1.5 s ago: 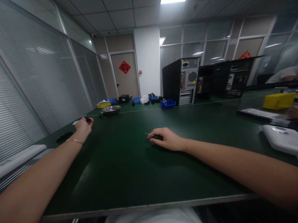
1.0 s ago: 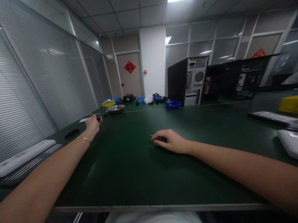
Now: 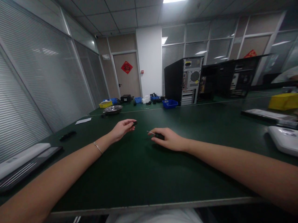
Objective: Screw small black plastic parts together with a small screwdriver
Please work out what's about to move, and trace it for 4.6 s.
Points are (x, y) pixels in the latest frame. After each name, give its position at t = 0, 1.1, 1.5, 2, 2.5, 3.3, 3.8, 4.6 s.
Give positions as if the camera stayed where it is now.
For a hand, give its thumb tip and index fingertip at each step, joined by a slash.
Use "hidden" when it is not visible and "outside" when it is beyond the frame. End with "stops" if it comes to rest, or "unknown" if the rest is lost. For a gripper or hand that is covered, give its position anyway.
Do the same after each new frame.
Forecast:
small black plastic part: (134, 123) (146, 133) (147, 133) (146, 133) (146, 134) (142, 131) (144, 132) (145, 131)
left hand: (134, 124)/(135, 121) (146, 135)/(149, 131) (145, 134)/(149, 132) (145, 134)/(149, 132) (145, 134)/(149, 132) (141, 131)/(142, 127) (144, 130)/(148, 132) (144, 129)/(149, 133)

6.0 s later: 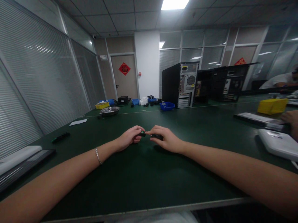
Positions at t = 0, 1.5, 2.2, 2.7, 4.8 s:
small black-handled screwdriver: (156, 136) (154, 143) (156, 137) (155, 138) (154, 141)
small black plastic part: (142, 134) (142, 144) (146, 139) (146, 139) (81, 121)
left hand: (142, 130)/(145, 133) (141, 151)/(144, 142) (146, 146)/(148, 136) (149, 147)/(149, 137) (82, 120)/(85, 121)
right hand: (153, 140)/(146, 134) (151, 152)/(148, 146) (151, 141)/(150, 136) (150, 142)/(150, 139) (150, 145)/(146, 143)

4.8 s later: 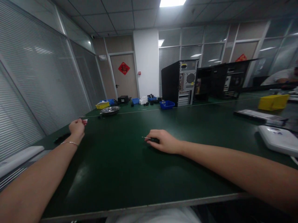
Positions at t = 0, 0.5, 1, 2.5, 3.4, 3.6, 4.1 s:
small black-handled screwdriver: (153, 139) (153, 140) (157, 132) (154, 135) (155, 136) stops
small black plastic part: (81, 121) (106, 125) (138, 131) (141, 134) (145, 136) (143, 133) (139, 131)
right hand: (150, 143)/(145, 142) (150, 143)/(146, 142) (153, 135)/(149, 129) (150, 137)/(144, 134) (151, 138)/(146, 135) stops

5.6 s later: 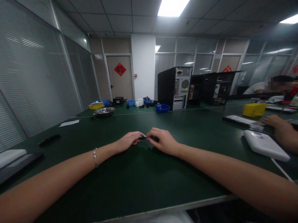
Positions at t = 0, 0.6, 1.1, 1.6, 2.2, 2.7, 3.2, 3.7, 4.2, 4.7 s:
left hand: (141, 134)/(145, 137) (139, 132)/(143, 134) (142, 137)/(143, 140) (145, 142)/(142, 138) (141, 144)/(144, 135) (141, 141)/(144, 134) (143, 142)/(146, 134) stops
right hand: (150, 140)/(146, 138) (150, 139)/(147, 138) (151, 138)/(149, 138) (150, 138)/(148, 136) (149, 146)/(145, 141) (148, 141)/(146, 137) (149, 138)/(146, 134) (147, 143)/(145, 137) (146, 147)/(147, 138) (144, 145)/(144, 138)

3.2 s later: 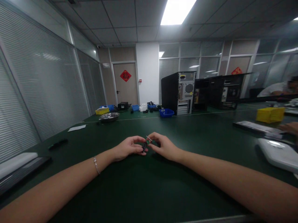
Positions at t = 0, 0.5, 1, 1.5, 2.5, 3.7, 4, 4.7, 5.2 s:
small black-handled screwdriver: (155, 142) (152, 144) (152, 144) (151, 144) (152, 143) (151, 146) (150, 146) (153, 149) (153, 152)
small black plastic part: (145, 147) (145, 147) (145, 148) (144, 147) (144, 145) (146, 145) (145, 145) (116, 124) (102, 125)
left hand: (143, 151)/(147, 142) (144, 151)/(147, 143) (145, 152)/(147, 143) (144, 152)/(146, 144) (144, 152)/(146, 141) (144, 148)/(146, 141) (144, 147)/(145, 140) (117, 125)/(117, 121) (102, 124)/(104, 122)
right hand: (150, 146)/(147, 141) (147, 151)/(146, 145) (146, 156)/(148, 146) (144, 153)/(145, 146) (146, 150)/(145, 143) (147, 151)/(146, 145) (147, 150)/(145, 144) (150, 152)/(146, 151) (150, 157)/(146, 156)

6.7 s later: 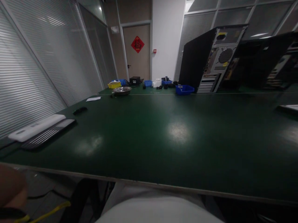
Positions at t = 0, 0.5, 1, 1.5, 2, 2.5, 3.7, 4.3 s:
small black-handled screwdriver: hidden hidden (201, 93) (167, 112) (167, 114) (166, 113) (167, 116) (167, 115)
small black plastic part: hidden hidden (125, 77) (154, 114) (154, 112) (152, 109) (153, 113) (153, 112)

